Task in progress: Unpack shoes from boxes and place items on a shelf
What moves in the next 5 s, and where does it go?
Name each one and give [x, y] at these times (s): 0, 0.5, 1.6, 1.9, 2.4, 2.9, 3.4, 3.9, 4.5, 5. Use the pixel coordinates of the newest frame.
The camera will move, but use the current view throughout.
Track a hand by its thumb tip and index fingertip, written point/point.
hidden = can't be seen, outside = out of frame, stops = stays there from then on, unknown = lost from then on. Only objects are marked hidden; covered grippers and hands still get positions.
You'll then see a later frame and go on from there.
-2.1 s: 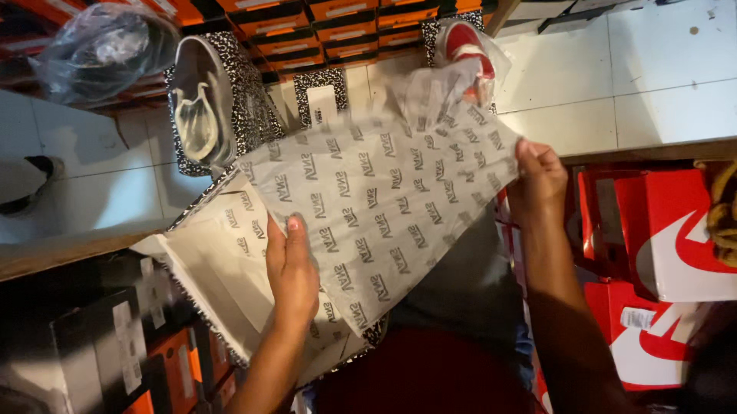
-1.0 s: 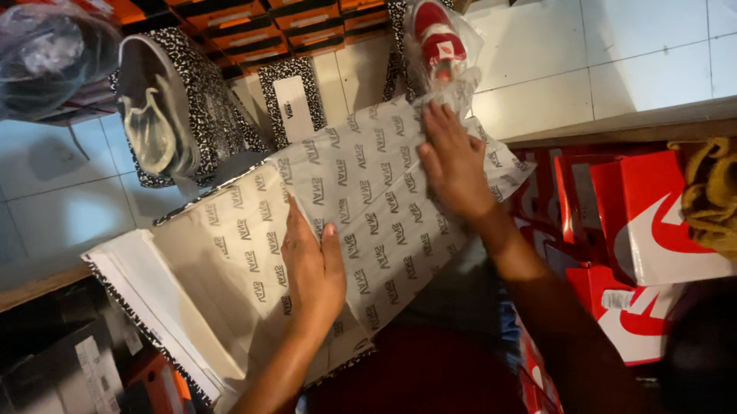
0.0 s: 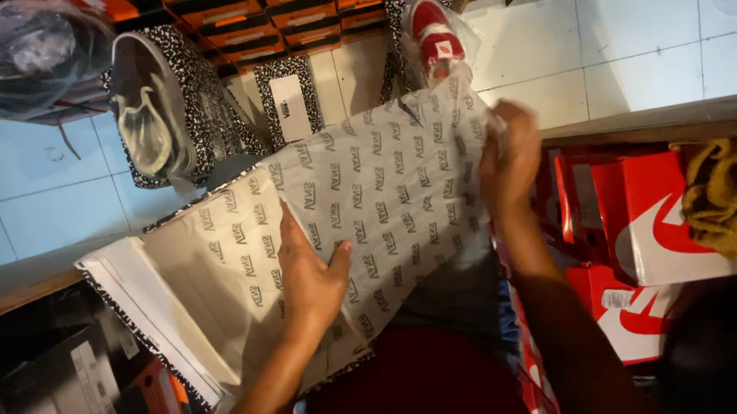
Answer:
black-and-white patterned Vans shoebox: [230, 287] [229, 289] [235, 282] [234, 279] [237, 278] [249, 291] [263, 288] [286, 273] [286, 266] [310, 247]
Vans-printed tissue paper: [363, 207] [359, 213] [360, 211] [369, 205] [387, 224] [361, 238] [358, 271] [365, 236] [374, 243] [374, 238]
left hand: [344, 254]/[284, 207] [342, 253]/[282, 205] [350, 249]/[284, 200] [355, 243]/[283, 199] [361, 262]/[300, 215] [356, 309]/[308, 261] [396, 314]/[348, 243] [420, 288]/[369, 232] [259, 331]/[190, 278] [274, 301]/[236, 248]
right hand: [486, 125]/[488, 119] [423, 95]/[412, 108] [450, 212]/[478, 186] [496, 169]/[493, 172] [509, 238]/[519, 240] [464, 250]/[488, 206] [331, 235]/[319, 214] [375, 213]/[355, 155] [381, 203]/[353, 144] [360, 198]/[392, 118]

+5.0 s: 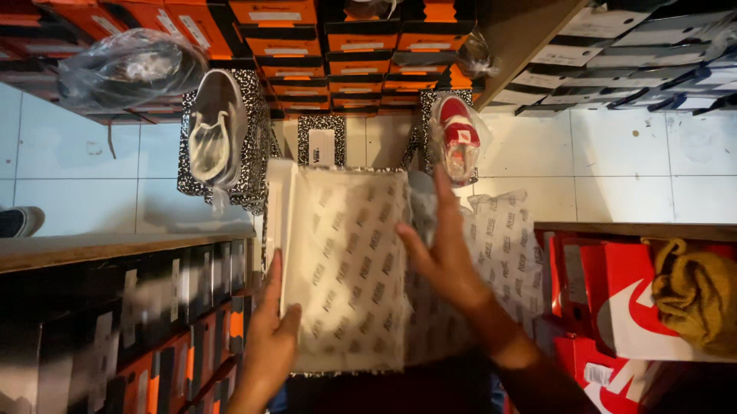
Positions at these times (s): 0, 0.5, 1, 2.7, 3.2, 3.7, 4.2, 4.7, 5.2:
black-and-white patterned Vans shoebox: [340, 270] [401, 55] outside outside outside outside outside outside hidden
Vans-printed tissue paper: [397, 274] [433, 57] outside outside outside hidden hidden hidden hidden
black Vans sneaker with white laces: hidden hidden hidden outside outside outside outside outside [418, 225]
crumpled paper stuffing wad: hidden hidden hidden hidden hidden hidden hidden outside [464, 221]
left hand: [297, 312]/[277, 256] [327, 117]/[311, 8] outside outside outside unknown
right hand: [402, 232]/[440, 176] [545, 245]/[606, 201] [499, 249]/[533, 214] outside outside [463, 140]/[502, 111] [421, 211]/[450, 185] [432, 209]/[462, 185] [448, 257]/[463, 211]

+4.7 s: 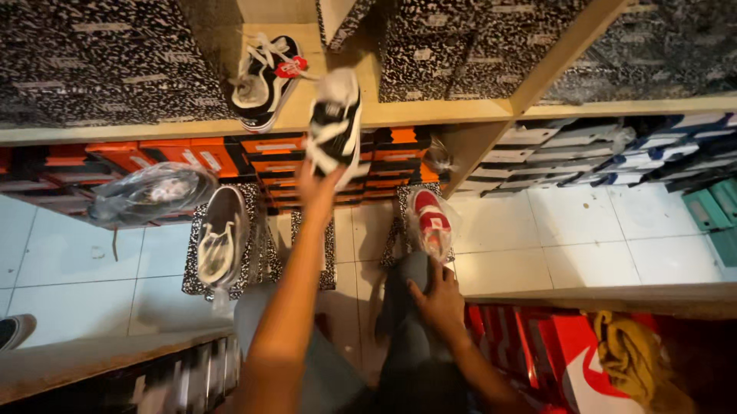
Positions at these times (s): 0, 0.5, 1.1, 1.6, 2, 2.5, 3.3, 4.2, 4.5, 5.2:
black Vans sneaker with white laces: [334, 124] [395, 306] [414, 346] [429, 345] [425, 351] [419, 342] [317, 301] [321, 293] [328, 297] [335, 294]
crumpled paper stuffing wad: [337, 86] [431, 301] [497, 383] [482, 403] [475, 395] [469, 388] [350, 268] [350, 253] stops
bundle of yellow and blue laces: hidden hidden [442, 360] [453, 363] [428, 359] [434, 358] [334, 313] [335, 298] [338, 286] [344, 277]
left hand: [352, 172]/[321, 156] [355, 342]/[360, 302] [380, 324]/[393, 288] [427, 361]/[408, 318] [398, 357]/[401, 308] [425, 376]/[409, 314] [316, 307]/[303, 284] [321, 291]/[303, 271] [326, 287]/[313, 267] [339, 287]/[323, 271]
right hand: [409, 289]/[433, 265] [424, 334]/[432, 290] [498, 409]/[501, 384] outside/[462, 397] outside/[454, 354] [474, 411]/[459, 365] [338, 267]/[357, 253] [340, 317]/[326, 281] [342, 290]/[343, 287] [341, 302]/[334, 291]

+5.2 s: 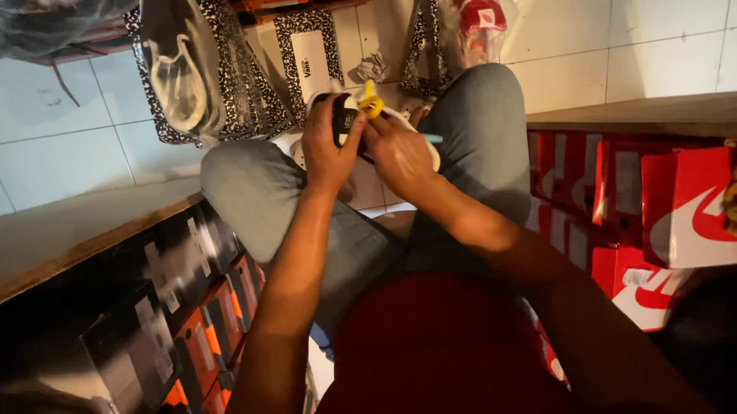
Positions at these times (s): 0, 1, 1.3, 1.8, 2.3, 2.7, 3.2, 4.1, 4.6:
black Vans sneaker with white laces: [363, 132] [363, 146] [361, 143] [353, 136] [361, 129] [350, 125] [357, 122] [343, 95] [348, 105]
bundle of yellow and blue laces: [371, 106] [418, 104] [441, 142] [384, 152] [389, 137] [373, 141] [393, 137] [358, 116] [390, 96]
left hand: [365, 121]/[340, 99] [339, 108]/[332, 110] [341, 111]/[332, 109] [362, 130]/[346, 112] [374, 132]/[362, 113] [338, 119]/[323, 107] [384, 148]/[374, 116] [315, 96]/[326, 75] [331, 92]/[335, 73]
right hand: [370, 140]/[359, 126] [395, 141]/[419, 118] [423, 187]/[435, 139] [374, 189]/[370, 157] [377, 182]/[365, 165] [377, 175]/[363, 139] [351, 157]/[347, 147] [372, 190]/[354, 171] [349, 144]/[345, 124]

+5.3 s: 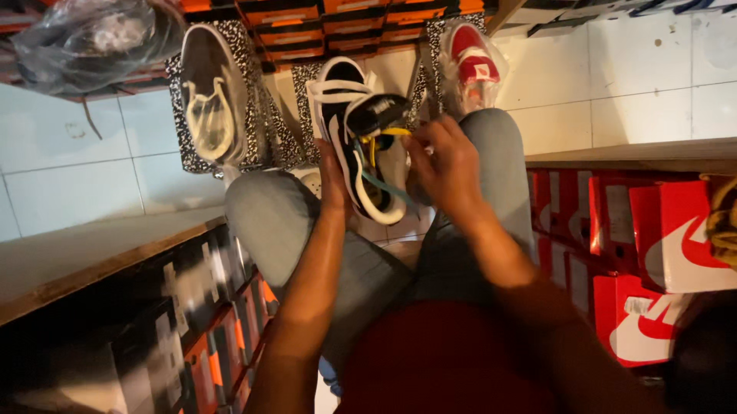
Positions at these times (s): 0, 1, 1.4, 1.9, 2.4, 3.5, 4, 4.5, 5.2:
black Vans sneaker with white laces: [357, 138] [370, 143] [354, 135] [366, 143] [367, 141] [389, 156] [368, 144] [364, 143] [361, 138]
bundle of yellow and blue laces: [378, 155] [374, 187] [363, 148] [372, 143] hidden hidden hidden hidden hidden
left hand: [317, 133]/[347, 118] [337, 144]/[358, 124] [320, 142]/[358, 123] [332, 139]/[364, 125] [337, 145]/[372, 139] [355, 153]/[358, 147] [354, 155]/[358, 147] [336, 149]/[358, 133] [328, 136]/[360, 126]
right hand: [403, 150]/[417, 159] [372, 191]/[366, 177] [420, 184]/[381, 150] [397, 191]/[362, 181] [382, 187]/[376, 163] [404, 169]/[425, 145] [391, 237]/[388, 237] [399, 224]/[389, 196] [385, 221]/[380, 223]

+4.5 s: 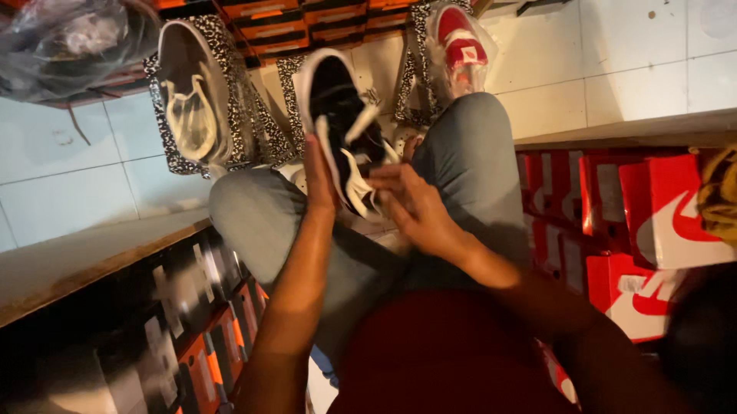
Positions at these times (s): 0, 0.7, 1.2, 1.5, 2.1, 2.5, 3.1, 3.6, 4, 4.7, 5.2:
black Vans sneaker with white laces: [346, 132] [339, 126] [351, 128] [357, 130] [373, 144] [350, 134] [357, 134] [344, 132] [345, 129] [338, 118] [350, 126]
left hand: [316, 139]/[339, 122] [305, 126]/[339, 115] [322, 133]/[343, 120] [323, 135]/[346, 136] [348, 132]/[373, 130] [319, 136]/[344, 128] [317, 129]/[337, 124] [303, 132]/[331, 117] [313, 138]/[339, 129] [321, 126]/[314, 106] [358, 151]/[346, 113]
right hand: [384, 213]/[372, 185] [367, 210]/[362, 213] [373, 205]/[360, 191] [386, 182]/[376, 178] [385, 160]/[378, 127] [363, 169]/[367, 138] [373, 184]/[413, 148] [369, 161]/[378, 170] [367, 152]/[361, 134] [357, 139]/[345, 130] [381, 129]/[359, 111]

